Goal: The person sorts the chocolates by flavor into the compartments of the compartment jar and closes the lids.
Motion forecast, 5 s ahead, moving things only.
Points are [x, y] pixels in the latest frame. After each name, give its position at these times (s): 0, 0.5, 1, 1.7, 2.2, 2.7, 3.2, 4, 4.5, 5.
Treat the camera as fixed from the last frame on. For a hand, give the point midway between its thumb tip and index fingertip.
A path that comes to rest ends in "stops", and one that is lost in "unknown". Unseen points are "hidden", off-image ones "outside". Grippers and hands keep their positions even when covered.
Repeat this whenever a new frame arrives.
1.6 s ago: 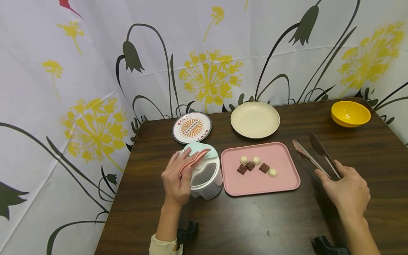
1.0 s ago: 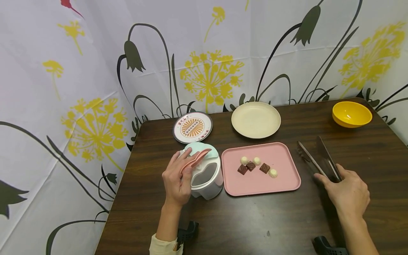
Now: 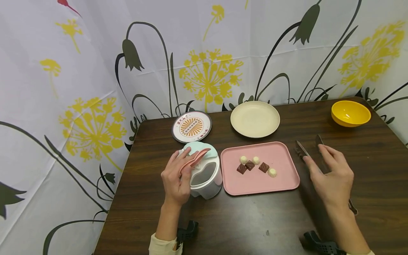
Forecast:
left hand: [185, 159] [185, 159] [190, 167] [190, 169] [191, 170] [190, 169] [183, 170] [196, 179] [200, 179] [199, 174]
right hand: [301, 152] [217, 163] [198, 166] [202, 173] [203, 175] [200, 175] [202, 175] [200, 180] [205, 179] [205, 175]

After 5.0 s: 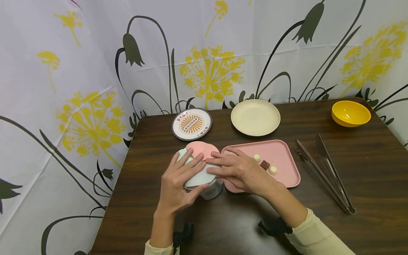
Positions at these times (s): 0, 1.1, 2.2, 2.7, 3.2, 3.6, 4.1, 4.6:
metal tongs: [330, 174] [330, 174] [324, 165] [324, 160] [302, 173] [302, 175] [302, 173] [306, 171]
round white chocolate: [273, 170] [273, 170] [273, 170] [273, 170] [273, 170] [273, 170] [273, 165] [275, 160]
left hand: [200, 172] [189, 161] stops
right hand: [206, 173] [251, 151] [313, 163] [310, 159] [290, 171] [288, 174] [289, 173] [293, 169]

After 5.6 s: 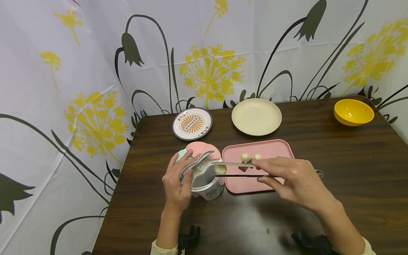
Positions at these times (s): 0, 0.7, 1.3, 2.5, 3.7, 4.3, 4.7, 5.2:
metal tongs: [256, 171] [240, 175] [243, 174] [280, 160] [281, 160] [281, 154] [265, 161] [244, 174]
round white chocolate: [221, 169] [209, 177] hidden hidden hidden hidden hidden hidden
round white chocolate: [258, 157] [258, 157] [258, 157] [258, 157] [258, 154] [253, 145] [235, 154] [214, 172]
right hand: [248, 171] [232, 176] [237, 173] [270, 160] [270, 160] [269, 154] [256, 162] [236, 174]

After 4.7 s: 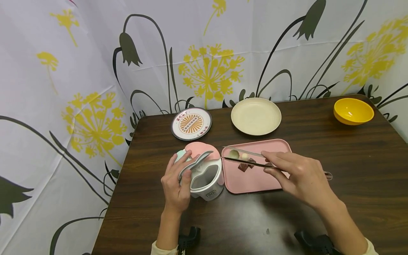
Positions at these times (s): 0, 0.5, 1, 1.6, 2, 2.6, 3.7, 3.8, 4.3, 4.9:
metal tongs: [265, 161] [243, 175] [239, 177] [242, 176] [260, 162] [267, 159] [264, 159] [264, 158] [268, 153] [256, 164]
round white chocolate: [234, 154] [213, 174] [210, 176] hidden hidden hidden hidden hidden hidden hidden
round white chocolate: [245, 157] [245, 157] [245, 157] [245, 157] [245, 157] [245, 157] [246, 155] [246, 155] [244, 145] [223, 158]
right hand: [255, 162] [235, 175] [232, 177] [233, 175] [250, 163] [257, 158] [254, 160] [254, 161] [258, 155] [248, 165]

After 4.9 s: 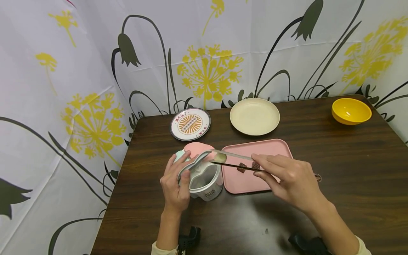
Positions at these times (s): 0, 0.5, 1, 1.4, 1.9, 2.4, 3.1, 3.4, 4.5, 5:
metal tongs: [254, 164] [239, 176] [236, 176] [237, 176] [246, 175] [284, 164] [328, 163] [332, 168] [331, 169] [330, 179]
round white chocolate: [220, 158] [208, 174] [207, 174] [208, 180] hidden hidden hidden hidden hidden hidden
right hand: [246, 165] [232, 176] [231, 176] [230, 176] [238, 173] [273, 164] [315, 163] [320, 165] [320, 167] [303, 157]

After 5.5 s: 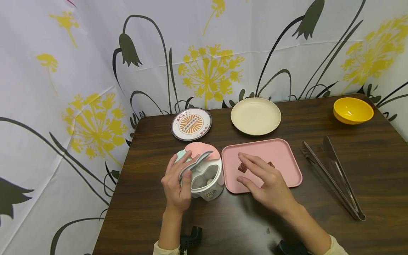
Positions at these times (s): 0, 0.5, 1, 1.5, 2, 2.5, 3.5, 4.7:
left hand: [185, 163] [185, 163] [188, 166] [192, 174] [195, 177] [193, 175] [194, 174] [194, 183]
right hand: [231, 167] [206, 163] [204, 165] [206, 168] [206, 173] [206, 174] [204, 178] [201, 187]

